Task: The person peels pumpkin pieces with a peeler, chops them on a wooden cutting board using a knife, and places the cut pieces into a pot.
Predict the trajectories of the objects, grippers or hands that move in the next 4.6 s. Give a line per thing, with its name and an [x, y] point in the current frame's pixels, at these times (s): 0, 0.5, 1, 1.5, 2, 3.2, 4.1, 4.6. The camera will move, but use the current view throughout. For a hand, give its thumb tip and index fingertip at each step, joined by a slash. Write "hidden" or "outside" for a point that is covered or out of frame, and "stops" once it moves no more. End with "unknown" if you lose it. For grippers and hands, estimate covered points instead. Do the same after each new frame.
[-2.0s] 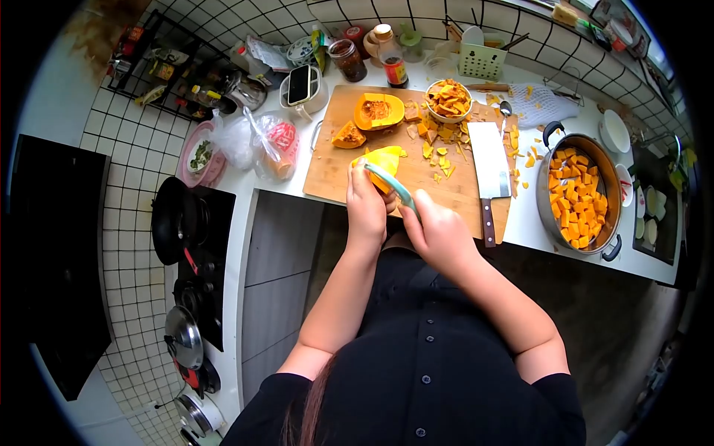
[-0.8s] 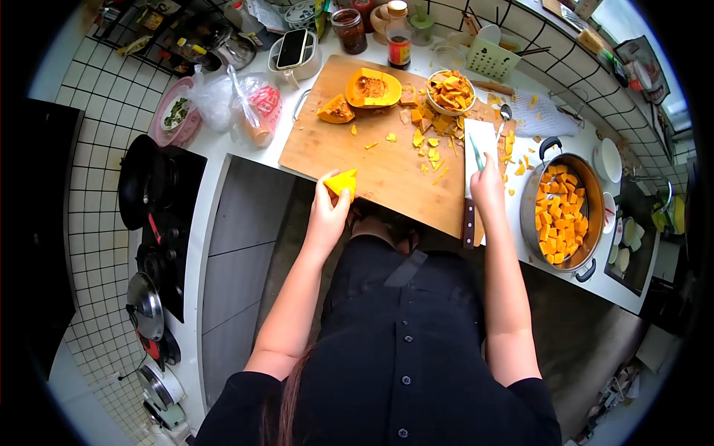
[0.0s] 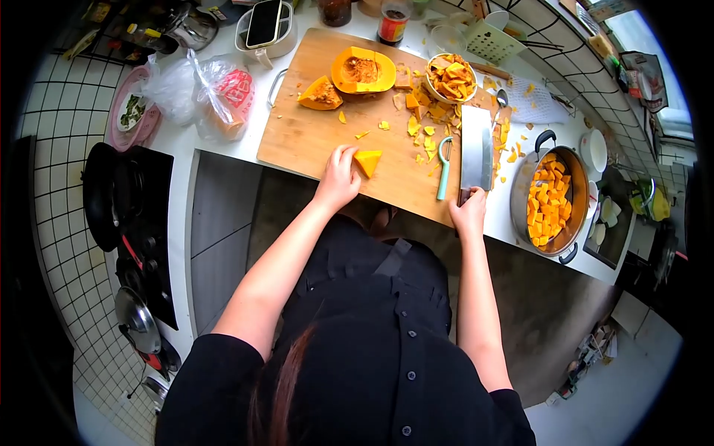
cleaver with dark wooden handle: [475, 159] [484, 164] [387, 157] [382, 155] [379, 141] stops
peeled yellow pumpkin piece: [367, 162] [368, 161] [371, 157] [371, 156] [370, 147] [370, 154] stops
left hand: [354, 172]/[355, 149] [358, 168]/[358, 152] [362, 158]/[363, 146] [364, 157]/[362, 149] [368, 154]/[366, 135] [366, 162]/[361, 142] stops
right hand: [456, 199]/[474, 189] [477, 200]/[485, 205] [390, 206]/[394, 231] [385, 194]/[381, 218] [377, 181]/[376, 202] [378, 179]/[376, 204] [375, 181]/[367, 207] [375, 183]/[366, 210]

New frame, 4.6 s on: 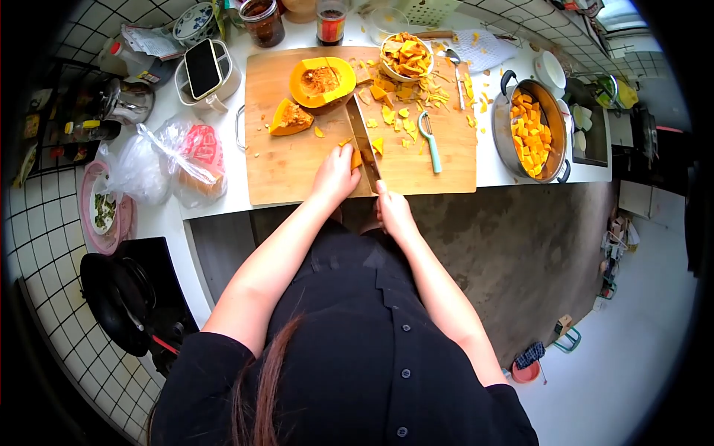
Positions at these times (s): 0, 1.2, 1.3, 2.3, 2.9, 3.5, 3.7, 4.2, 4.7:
cleaver with dark wooden handle: [364, 147] [474, 159] [484, 158] [527, 150] [564, 189] [560, 211] [559, 207] [536, 169] [417, 169]
peeled yellow pumpkin piece: [355, 157] [376, 144] [378, 144] [412, 139] [538, 124] hidden hidden hidden hidden
left hand: [355, 169]/[348, 150] [384, 145]/[376, 138] [387, 144]/[380, 135] [424, 132]/[413, 132] [543, 110]/[532, 115] [516, 127]/[512, 120] [533, 128]/[530, 123] [433, 128]/[429, 118] [330, 161]/[324, 155]
right hand: [378, 182]/[379, 211] [487, 196]/[476, 221] [496, 194]/[486, 219] [534, 183]/[530, 204] [564, 217]/[552, 231] [559, 237]/[546, 249] [559, 234]/[546, 247] [543, 204]/[535, 223] [448, 202]/[462, 212]

